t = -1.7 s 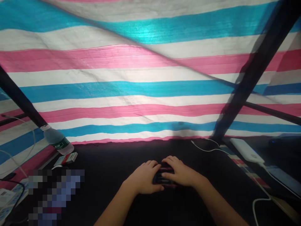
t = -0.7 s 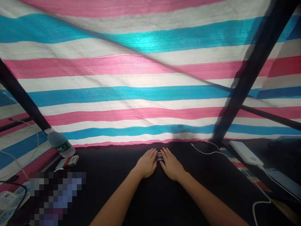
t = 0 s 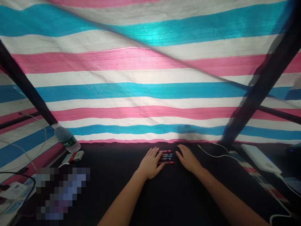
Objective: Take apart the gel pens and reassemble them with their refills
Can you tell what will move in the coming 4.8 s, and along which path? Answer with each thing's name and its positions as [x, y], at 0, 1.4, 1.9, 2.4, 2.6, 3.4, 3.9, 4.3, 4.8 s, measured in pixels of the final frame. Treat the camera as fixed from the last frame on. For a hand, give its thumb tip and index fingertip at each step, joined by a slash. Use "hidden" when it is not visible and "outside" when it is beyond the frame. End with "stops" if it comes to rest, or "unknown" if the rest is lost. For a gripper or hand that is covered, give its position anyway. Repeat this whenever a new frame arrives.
left hand: [165, 164]/[164, 152] [137, 194]/[141, 186] [137, 195]/[141, 186] [137, 194]/[140, 186] [137, 194]/[140, 187] [154, 160]/[157, 161] [154, 162]/[157, 161] [155, 165]/[156, 166] [154, 159]/[155, 166]

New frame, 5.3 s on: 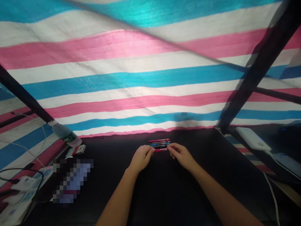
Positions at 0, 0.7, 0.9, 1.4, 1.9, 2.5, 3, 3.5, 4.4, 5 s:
red gel pen: [160, 150] [164, 153] [162, 152] [163, 150] [168, 145] [165, 151] [166, 148] [164, 150] [163, 148] [164, 151]
left hand: [155, 151]/[155, 153] [160, 155]/[160, 154] [160, 155]/[160, 155] [158, 153]/[159, 153] [155, 145]/[155, 148] [163, 150]/[164, 154] [162, 149]/[162, 151] [164, 152]/[164, 151] [159, 146]/[160, 147] [163, 150]/[163, 150]
right hand: [169, 148]/[167, 151] [168, 151]/[167, 152] [168, 151]/[166, 152] [169, 148]/[168, 149] [172, 144]/[171, 146] [170, 148]/[168, 147] [173, 144]/[171, 144] [165, 152]/[165, 153] [169, 146]/[169, 149] [166, 149]/[167, 150]

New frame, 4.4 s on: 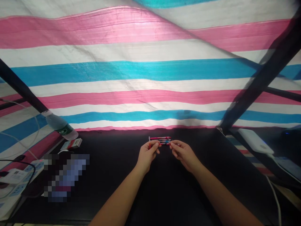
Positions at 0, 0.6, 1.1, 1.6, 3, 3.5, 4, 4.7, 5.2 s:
red gel pen: [164, 144] [165, 147] [165, 147] [164, 147] [155, 148] [160, 151] stops
left hand: [159, 143]/[160, 143] [164, 147]/[164, 147] [162, 145]/[162, 145] [164, 147]/[164, 147] [158, 147]/[162, 141] [163, 153]/[161, 148] [158, 145]/[157, 143] [153, 144]/[150, 139] [156, 142]/[157, 144]
right hand: [171, 143]/[170, 146] [168, 146]/[167, 147] [170, 145]/[170, 146] [168, 145]/[165, 147] [169, 147]/[169, 149] [166, 151]/[164, 153] [163, 156]/[160, 156] stops

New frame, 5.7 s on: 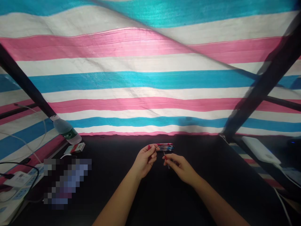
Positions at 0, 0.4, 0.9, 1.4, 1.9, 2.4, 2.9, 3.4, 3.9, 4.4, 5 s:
red gel pen: [164, 157] [163, 155] [162, 155] [163, 156] [161, 151] [161, 151] [163, 152] stops
left hand: [156, 146]/[158, 147] [160, 148]/[163, 150] [159, 148]/[161, 150] [164, 153]/[165, 154] [156, 145]/[156, 146] [157, 147]/[157, 146] [160, 149]/[160, 149] [162, 151]/[163, 151] [162, 150]/[162, 150] [162, 150]/[163, 150] [164, 155]/[166, 153]
right hand: [167, 161]/[163, 160] [166, 161]/[163, 161] [166, 161]/[163, 161] [166, 160]/[164, 160] [166, 160]/[163, 156] [165, 161]/[162, 157] [168, 158]/[163, 153] [167, 159]/[162, 159] [166, 160]/[162, 156] [166, 159]/[166, 158] [168, 156]/[164, 156]

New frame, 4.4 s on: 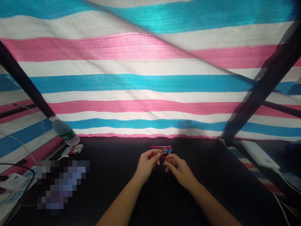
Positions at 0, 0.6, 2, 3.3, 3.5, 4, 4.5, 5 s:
red gel pen: [163, 157] [162, 157] [166, 164] [167, 154] [168, 155] [165, 160] [167, 164] [166, 164]
left hand: [161, 153]/[162, 152] [163, 158]/[165, 156] [166, 167]/[167, 167] [162, 157]/[165, 159] [163, 159]/[166, 161] [161, 163]/[167, 157] [163, 164]/[168, 163] [164, 165]/[168, 164]
right hand: [165, 162]/[165, 162] [167, 160]/[163, 159] [170, 164]/[167, 166] [177, 153]/[175, 152] [175, 155]/[174, 155] [170, 161]/[168, 161] [166, 164]/[168, 167] [167, 163]/[167, 169]

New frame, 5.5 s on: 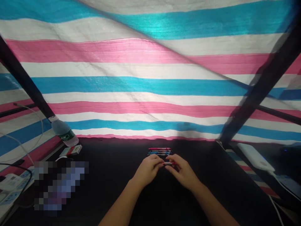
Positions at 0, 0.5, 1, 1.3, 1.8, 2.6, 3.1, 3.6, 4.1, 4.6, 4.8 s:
red gel pen: [168, 163] [169, 166] [169, 159] [183, 159] [185, 159] [184, 160] [171, 174] [169, 184] [165, 186] stops
left hand: [164, 165]/[167, 165] [166, 167]/[169, 166] [165, 166]/[168, 157] [160, 165]/[162, 163] [163, 171]/[165, 171] [163, 170]/[165, 170] [163, 178]/[163, 177] [160, 188]/[161, 185] [157, 164]/[158, 163] [151, 160]/[152, 158] [153, 159]/[155, 157]
right hand: [167, 165]/[166, 165] [168, 169]/[165, 167] [175, 155]/[172, 157] [198, 147]/[199, 154] [202, 150]/[204, 160] [204, 150]/[204, 162] [194, 150]/[190, 160] [184, 149]/[181, 157] [169, 160]/[167, 155] [169, 160]/[169, 161] [170, 156]/[172, 160]

